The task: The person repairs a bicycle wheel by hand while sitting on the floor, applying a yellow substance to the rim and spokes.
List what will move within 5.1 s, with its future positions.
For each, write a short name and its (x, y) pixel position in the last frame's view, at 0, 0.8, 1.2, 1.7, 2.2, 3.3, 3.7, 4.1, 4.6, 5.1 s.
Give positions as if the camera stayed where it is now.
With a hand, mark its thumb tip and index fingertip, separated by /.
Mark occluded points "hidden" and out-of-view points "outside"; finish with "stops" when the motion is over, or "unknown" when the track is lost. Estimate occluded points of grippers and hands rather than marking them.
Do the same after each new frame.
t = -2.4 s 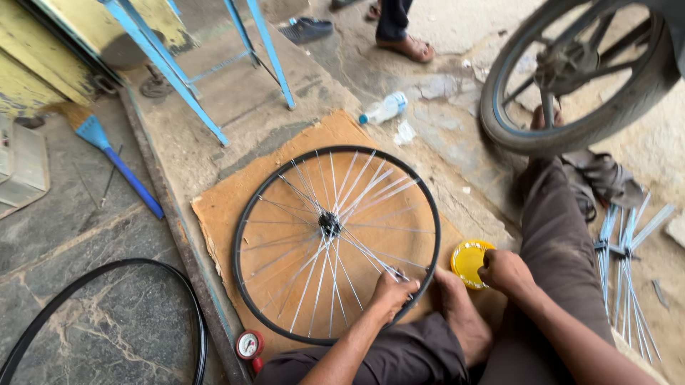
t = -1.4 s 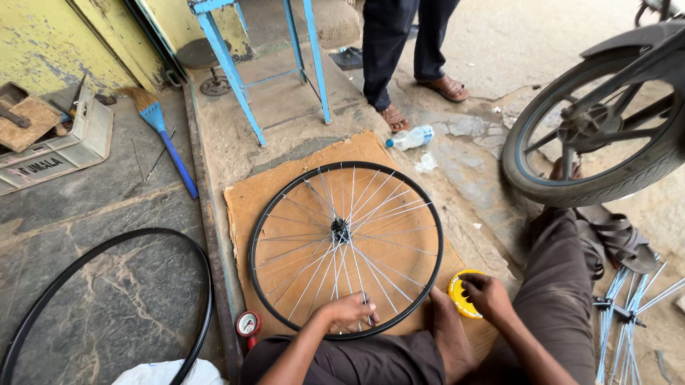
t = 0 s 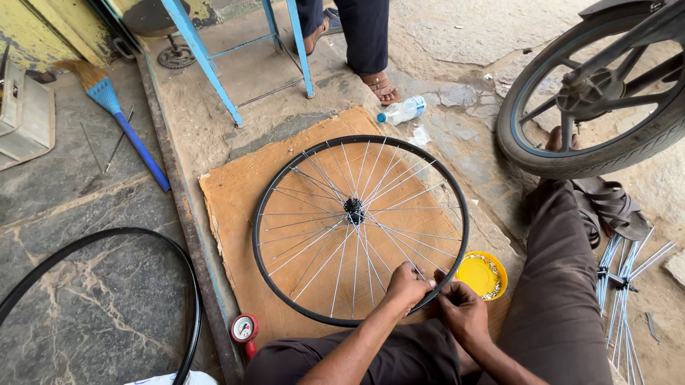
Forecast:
left hand: (433, 283)/(425, 273) (435, 287)/(428, 287) (434, 283)/(426, 287) (426, 288)/(419, 295) (383, 237)/(384, 243) (376, 232)/(380, 234) (374, 242)/(379, 238) stops
right hand: (440, 293)/(442, 295) (437, 303)/(439, 296) (433, 301)/(437, 294) (446, 277)/(437, 252) (396, 337)/(407, 323) (421, 238)/(412, 233) (435, 212)/(421, 205) (373, 213)/(365, 213) (371, 203)/(373, 209) (375, 204)/(370, 199)

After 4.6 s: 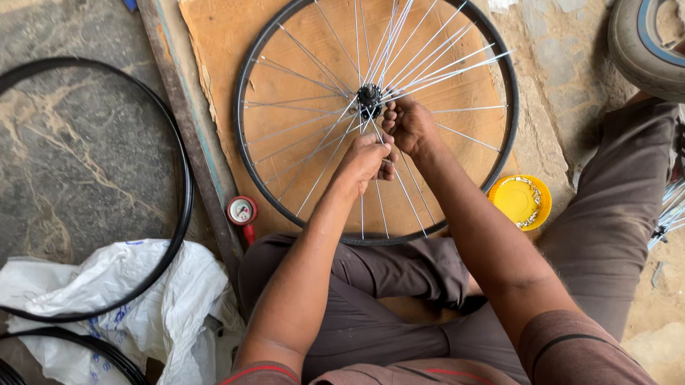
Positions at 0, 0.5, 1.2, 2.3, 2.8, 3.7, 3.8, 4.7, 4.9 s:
black bicycle wheel with silver spokes: (369, 101) (369, 104) (369, 102) (362, 97) (351, 96) (352, 102) (351, 100) (349, 87) (349, 86)
left hand: (387, 144)/(392, 143) (388, 146)/(392, 147) (388, 148)/(392, 147) (420, 179)/(418, 174) (435, 192)/(435, 195) (436, 196)/(435, 199) (438, 194)/(433, 197) (428, 188)/(416, 182) (428, 186)/(415, 180)
right hand: (394, 92)/(394, 101) (398, 94)/(394, 86) (468, 71)/(476, 85) (482, 212)/(482, 210) (480, 218)/(475, 214) (448, 211)/(460, 205) (449, 210)/(460, 202) (484, 218)/(482, 216) (481, 215)/(479, 214)

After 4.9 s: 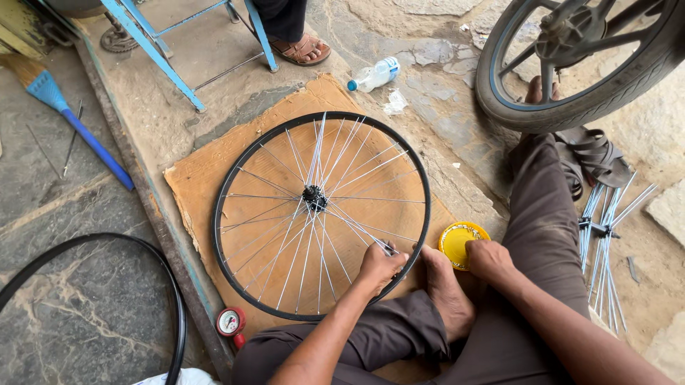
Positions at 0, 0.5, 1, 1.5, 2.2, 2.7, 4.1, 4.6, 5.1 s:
black bicycle wheel with silver spokes: (314, 199) (319, 198) (318, 197) (314, 201) (329, 196) (334, 195) (336, 193) (333, 197) (318, 204)
left hand: (410, 250)/(398, 249) (410, 250)/(398, 249) (408, 250)/(396, 249) (376, 269)/(367, 271) (403, 255)/(398, 244) (423, 251)/(414, 241) (424, 253)/(413, 262) (419, 261)/(411, 267) (391, 286)/(387, 294)
right hand: (474, 255)/(473, 255) (477, 254)/(475, 255) (474, 253)/(474, 254) (473, 241)/(469, 233) (427, 259)/(428, 259) (426, 268)/(428, 268) (425, 275)/(426, 272) (439, 278)/(438, 272) (433, 255)/(418, 235)

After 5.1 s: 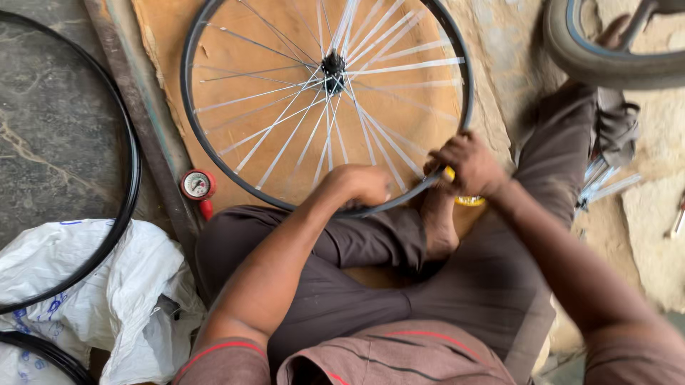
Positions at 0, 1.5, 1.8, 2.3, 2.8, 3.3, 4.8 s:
black bicycle wheel with silver spokes: (334, 73) (346, 76) (343, 77) (345, 77) (339, 76) (337, 84) (313, 134)
left hand: (380, 196)/(371, 203) (358, 119)/(357, 130) (357, 119)/(356, 130) (357, 120)/(357, 132) (361, 115)/(360, 124) (407, 151)/(406, 150) (399, 163)/(392, 157)
right hand: (435, 182)/(429, 156) (371, 70)/(370, 59) (363, 70)/(363, 68) (374, 52)/(375, 62) (454, 72)/(455, 85) (514, 166)/(514, 162) (410, 182)/(420, 179)

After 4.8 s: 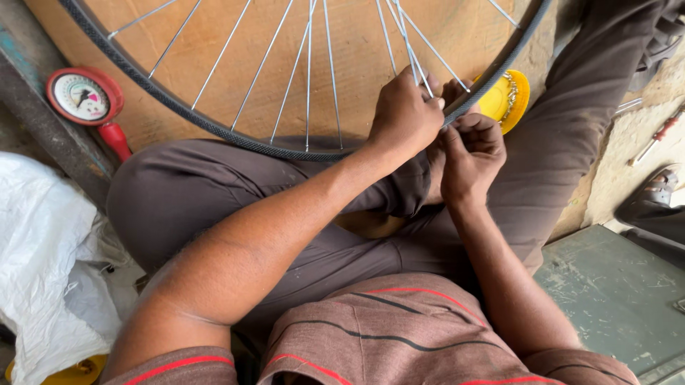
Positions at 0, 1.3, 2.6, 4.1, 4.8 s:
black bicycle wheel with silver spokes: (305, 21) outside outside outside outside
left hand: (439, 97)/(430, 85) (457, 106)/(435, 87) (462, 109)/(443, 88) (440, 107)/(430, 91) (433, 124)/(424, 114)
right hand: (444, 124)/(460, 123) (517, 94)/(522, 83) (510, 120)/(509, 109) (438, 139)/(455, 133) (425, 144)/(426, 140)

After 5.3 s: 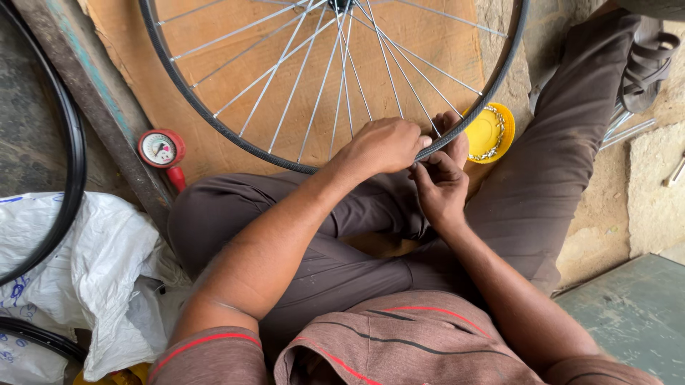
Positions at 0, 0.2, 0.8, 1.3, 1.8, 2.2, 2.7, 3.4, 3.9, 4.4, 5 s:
black bicycle wheel with silver spokes: (339, 4) (340, 0) outside outside outside outside outside outside outside outside (328, 8)
left hand: (425, 141)/(408, 146) (418, 145)/(400, 151) (407, 155)/(390, 158) (364, 96)/(347, 105) (375, 56)/(369, 64) (361, 37)/(363, 48) (362, 41)/(362, 49) (359, 43)/(362, 47) (346, 29)/(361, 38) (410, 88)/(407, 85) (430, 118)/(431, 118)
right hand: (416, 162)/(417, 160) (435, 166)/(437, 160) (492, 100)/(494, 51) (467, 128)/(465, 109) outside (394, 72)/(379, 75) (404, 1)/(396, 4) (414, 1)/outside (352, 126)/(358, 140) (528, 130)/(529, 125) (506, 133)/(508, 132)

